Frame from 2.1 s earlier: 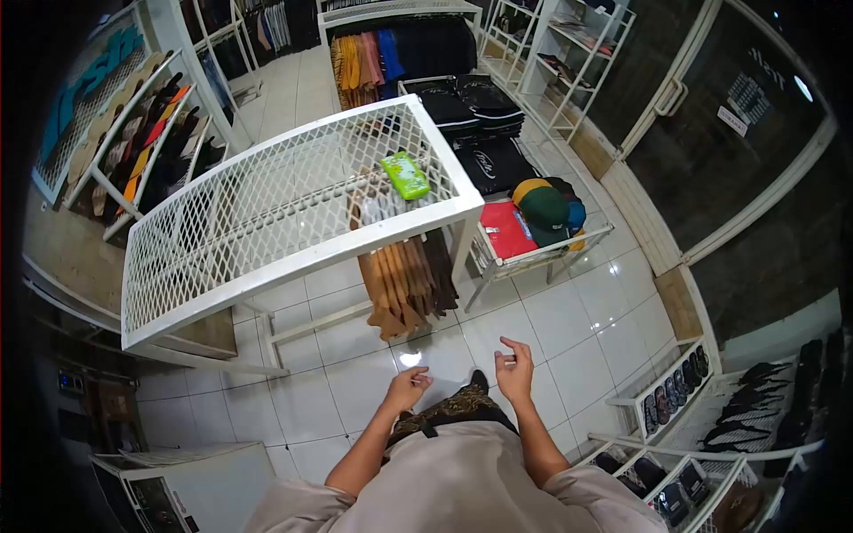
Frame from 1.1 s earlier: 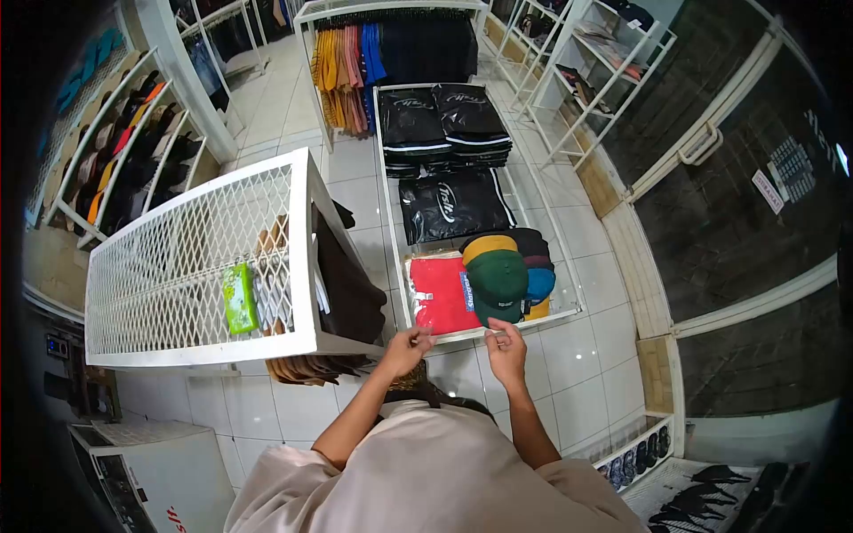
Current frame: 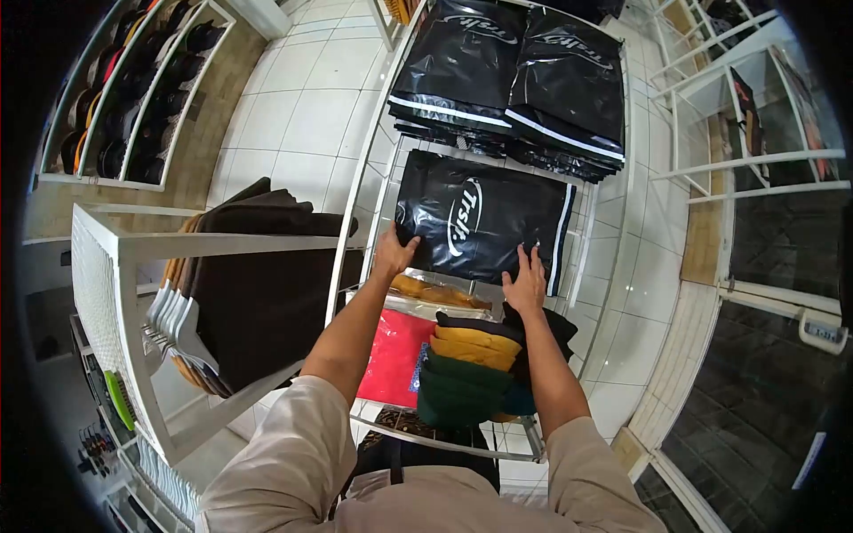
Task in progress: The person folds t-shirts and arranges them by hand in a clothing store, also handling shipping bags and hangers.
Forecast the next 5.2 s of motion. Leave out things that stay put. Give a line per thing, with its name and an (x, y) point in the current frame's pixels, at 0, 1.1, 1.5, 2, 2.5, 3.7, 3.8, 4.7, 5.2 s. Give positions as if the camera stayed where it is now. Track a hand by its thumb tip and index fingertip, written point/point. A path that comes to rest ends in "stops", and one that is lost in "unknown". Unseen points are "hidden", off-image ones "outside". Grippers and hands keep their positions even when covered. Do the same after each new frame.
black Trslt. shipping bag: (482, 220) (453, 262) (421, 380) outside (161, 512) (52, 333) (55, 312) (68, 304) (74, 290)
left hand: (415, 238)/(392, 220) (429, 292)/(427, 276) (361, 401)/(362, 378) outside (174, 516)/(171, 509) unknown
right hand: (506, 274)/(522, 245) (514, 262)/(507, 257) (432, 376)/(425, 362) outside (164, 508)/(159, 496) (71, 352)/(73, 348) (73, 333)/(77, 335) (77, 327)/(85, 319) (86, 300)/(91, 300)

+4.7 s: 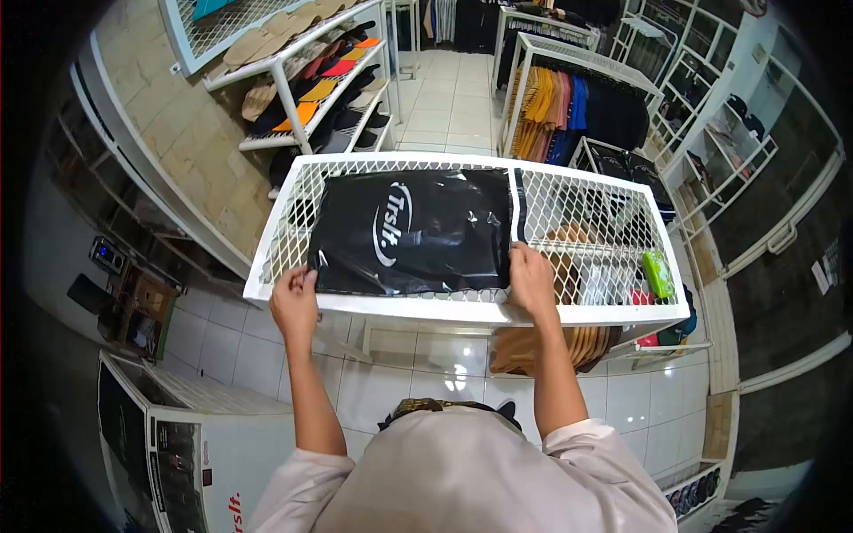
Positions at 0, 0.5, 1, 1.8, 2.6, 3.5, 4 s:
black Trslt. shipping bag: (416, 232) (413, 227) (411, 227) (368, 241) (336, 325) (348, 426) (244, 458)
left hand: (316, 274)/(305, 272) (309, 247)/(303, 259) (308, 243)/(309, 249) (253, 252)/(257, 253) (291, 404)/(283, 401) (256, 441)/(242, 416) (170, 474)/(178, 470)
right hand: (516, 247)/(512, 250) (497, 235)/(508, 238) (480, 236)/(491, 236) (593, 221)/(602, 222) (416, 320)/(410, 314) (330, 398)/(325, 395) (230, 342)/(244, 350)

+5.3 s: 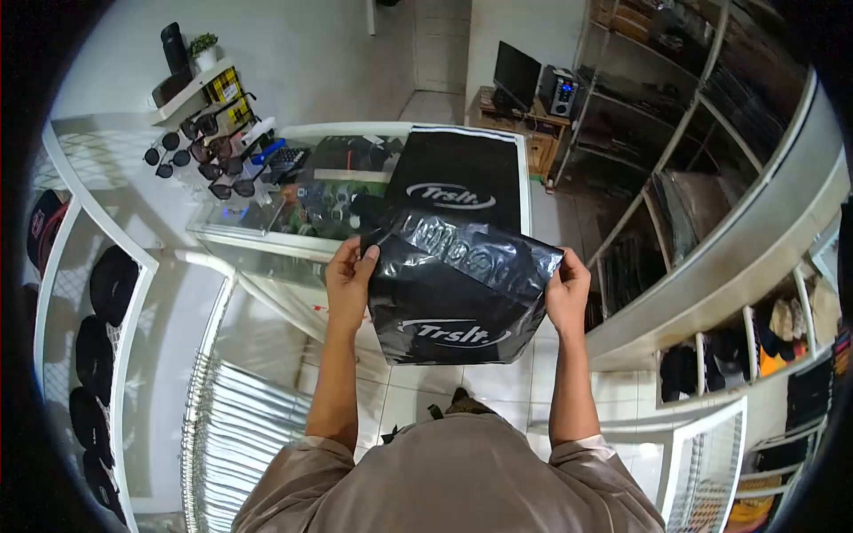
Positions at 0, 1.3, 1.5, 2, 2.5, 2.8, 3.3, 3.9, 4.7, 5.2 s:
black Trslt. shipping bag: (453, 286) (452, 199) (452, 200) (454, 200) (457, 205) (445, 181) (451, 195) (463, 197) stops
left hand: (376, 247)/(374, 239) (407, 159)/(399, 157) (406, 159)/(397, 156) (411, 152)/(398, 150) (406, 160)/(396, 152) (385, 218)/(380, 190) (381, 266)/(389, 251) (376, 260)/(375, 248) (370, 260)/(369, 247) (447, 356)/(442, 328)
right hand: (551, 262)/(544, 255) (519, 161)/(522, 162) (513, 160)/(520, 162) (517, 162)/(524, 164) (518, 165)/(531, 161) (501, 235)/(509, 214) (486, 278)/(485, 260) (492, 280)/(500, 267) (501, 277)/(506, 266) (557, 386)/(571, 370)

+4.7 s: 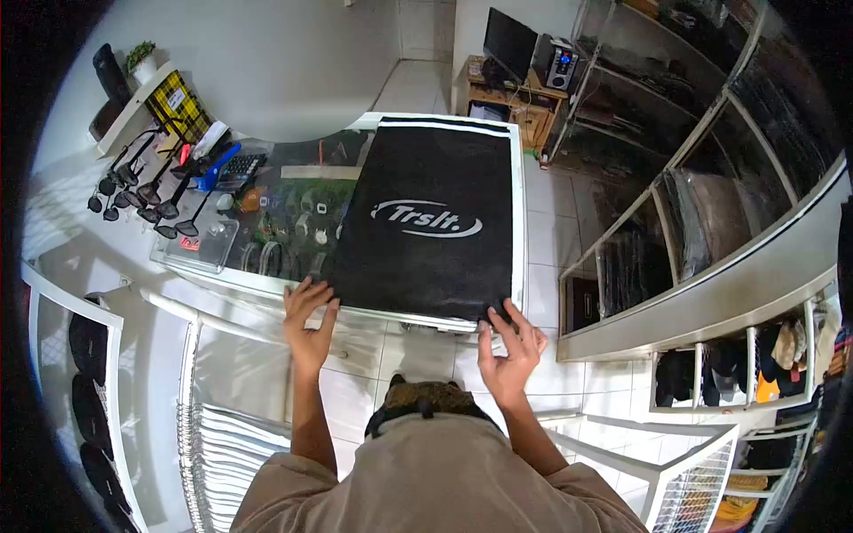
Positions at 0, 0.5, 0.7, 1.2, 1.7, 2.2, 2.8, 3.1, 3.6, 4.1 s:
left hand: (333, 305)/(330, 291) (425, 413)/(417, 384) (467, 474)/(471, 452) outside outside outside outside outside outside outside
right hand: (485, 327)/(492, 314) (544, 440)/(559, 427) (548, 509)/(559, 501) outside outside outside outside outside outside unknown

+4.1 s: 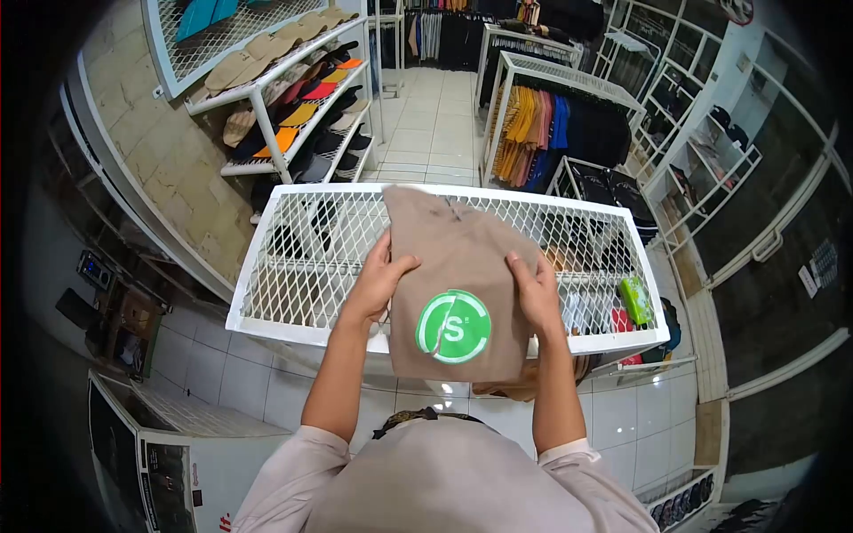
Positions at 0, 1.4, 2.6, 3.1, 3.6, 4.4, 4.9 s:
tan t-shirt with green logo: (457, 293) (451, 235) (444, 287) (449, 287) (455, 292) (437, 284) (439, 280)
left hand: (419, 256)/(414, 225) (400, 251)/(379, 230) (402, 306)/(375, 267) (403, 336)/(393, 316) (510, 236)/(497, 227) (406, 199)/(408, 201) (410, 205)/(412, 208)
right hand: (511, 255)/(507, 248) (506, 246)/(530, 238) (504, 317)/(529, 295) (502, 364)/(522, 348) (495, 363)/(517, 362) (432, 343)/(434, 332) (465, 220)/(473, 216)

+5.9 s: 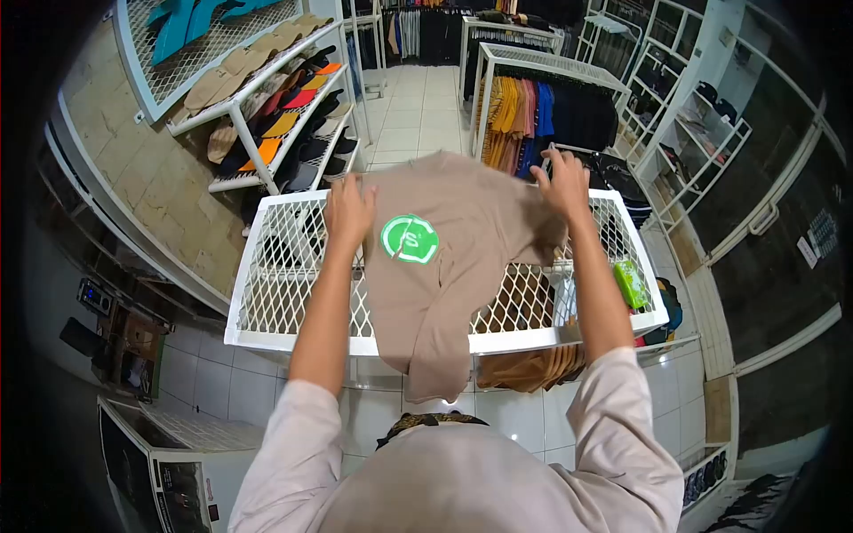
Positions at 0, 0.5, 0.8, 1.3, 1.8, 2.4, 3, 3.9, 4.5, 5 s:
tan t-shirt with green logo: (437, 256) (436, 267) (424, 272) (438, 284) (431, 282) (454, 264) (461, 265) (426, 276) (420, 279) (416, 296)
left hand: (372, 185)/(354, 175) (393, 359)/(383, 368) (376, 356)/(373, 366) (359, 369)/(353, 368) (366, 371)/(358, 362) (420, 366)/(416, 345) (399, 196)/(388, 192) (304, 238)/(289, 232) (360, 339)/(358, 344) (316, 366)/(323, 362)
right hand: (537, 167)/(548, 155) (482, 305)/(490, 312) (492, 290)/(491, 293) (541, 295)/(555, 286) (400, 253)/(412, 246) (448, 178)/(451, 184) (494, 223)/(506, 215) (505, 233)/(517, 220) (538, 314)/(545, 313) (542, 317)/(549, 321)

